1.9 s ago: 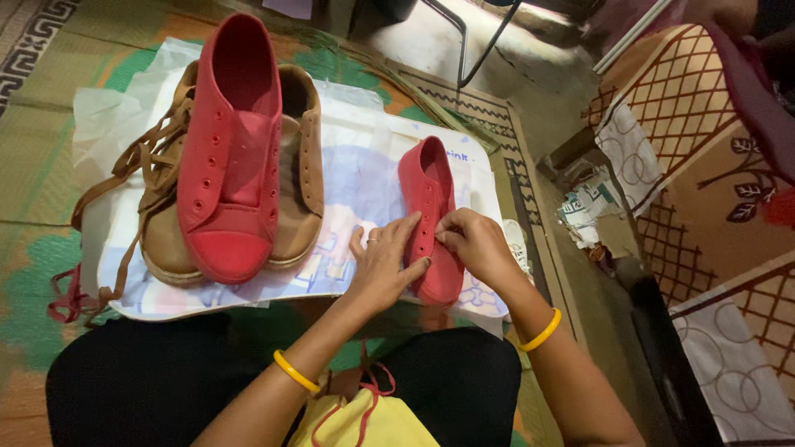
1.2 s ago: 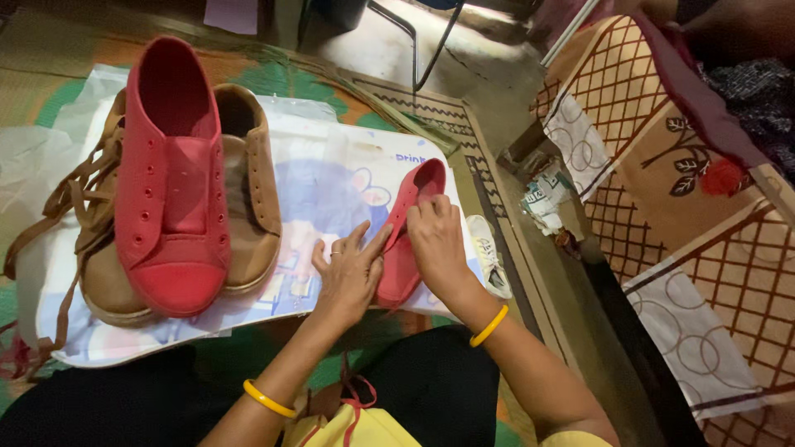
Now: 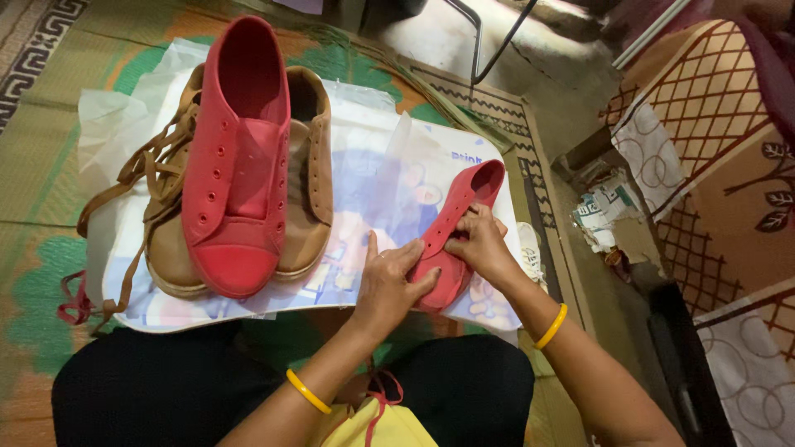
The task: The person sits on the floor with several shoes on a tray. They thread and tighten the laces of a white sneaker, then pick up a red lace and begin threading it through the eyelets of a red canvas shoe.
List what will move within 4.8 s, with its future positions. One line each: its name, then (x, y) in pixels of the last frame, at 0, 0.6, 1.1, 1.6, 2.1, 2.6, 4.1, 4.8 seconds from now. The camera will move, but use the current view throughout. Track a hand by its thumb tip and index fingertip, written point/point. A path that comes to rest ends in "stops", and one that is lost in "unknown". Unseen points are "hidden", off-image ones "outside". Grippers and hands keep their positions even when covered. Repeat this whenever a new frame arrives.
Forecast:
small red canvas shoe: (455, 235) (457, 238) (458, 238) (460, 238) (461, 236) (461, 236) (464, 239) (438, 222)
left hand: (435, 273)/(421, 243) (436, 273)/(421, 246) (436, 271)/(421, 245) (437, 268)/(423, 243) (437, 267)/(425, 245) (436, 266)/(424, 243) (437, 264)/(427, 244) (428, 260)/(412, 229)
right hand: (446, 247)/(442, 230) (455, 246)/(458, 236) (451, 242)/(455, 239) (451, 243)/(455, 237) (450, 240)/(457, 232) (460, 243)/(468, 243) (454, 246)/(454, 234) (444, 230)/(443, 223)

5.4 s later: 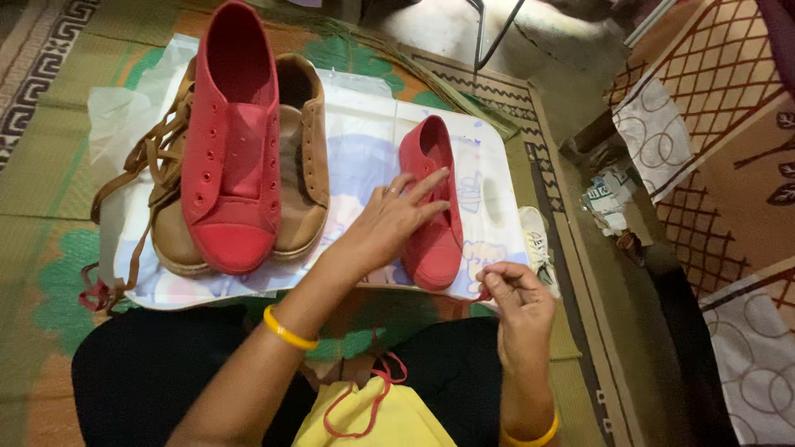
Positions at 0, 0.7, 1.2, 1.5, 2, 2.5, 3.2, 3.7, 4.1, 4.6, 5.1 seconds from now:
small red canvas shoe: (430, 202) (418, 206) (417, 201) (416, 198) (419, 199) (417, 205) (414, 205) stops
left hand: (411, 227)/(445, 204) (434, 226)/(445, 214) (426, 230)/(442, 220) (426, 228)/(441, 217) (428, 226)/(440, 220) (436, 235)/(440, 231) (432, 245)/(444, 229) (427, 244)/(434, 237) (434, 246)/(440, 235) (430, 243)/(440, 236) (438, 242)/(433, 240)
right hand: (491, 278)/(492, 270) (461, 265)/(473, 258) (452, 250)/(461, 247) (452, 250)/(462, 243) (451, 252)/(459, 245) (451, 255)/(460, 252) (452, 255)/(459, 249) (449, 262)/(454, 251) (458, 253)/(463, 245) (456, 252)/(465, 247) (450, 254)/(463, 237)

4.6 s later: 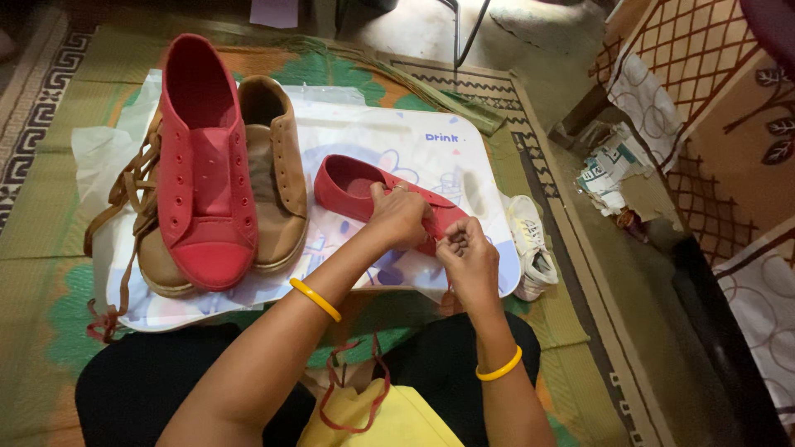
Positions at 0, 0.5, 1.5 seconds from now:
left hand: (418, 237)/(427, 229) (424, 235)/(421, 234) (414, 219)/(402, 215)
right hand: (441, 243)/(450, 236) (435, 245)/(445, 226) (436, 243)/(435, 220)

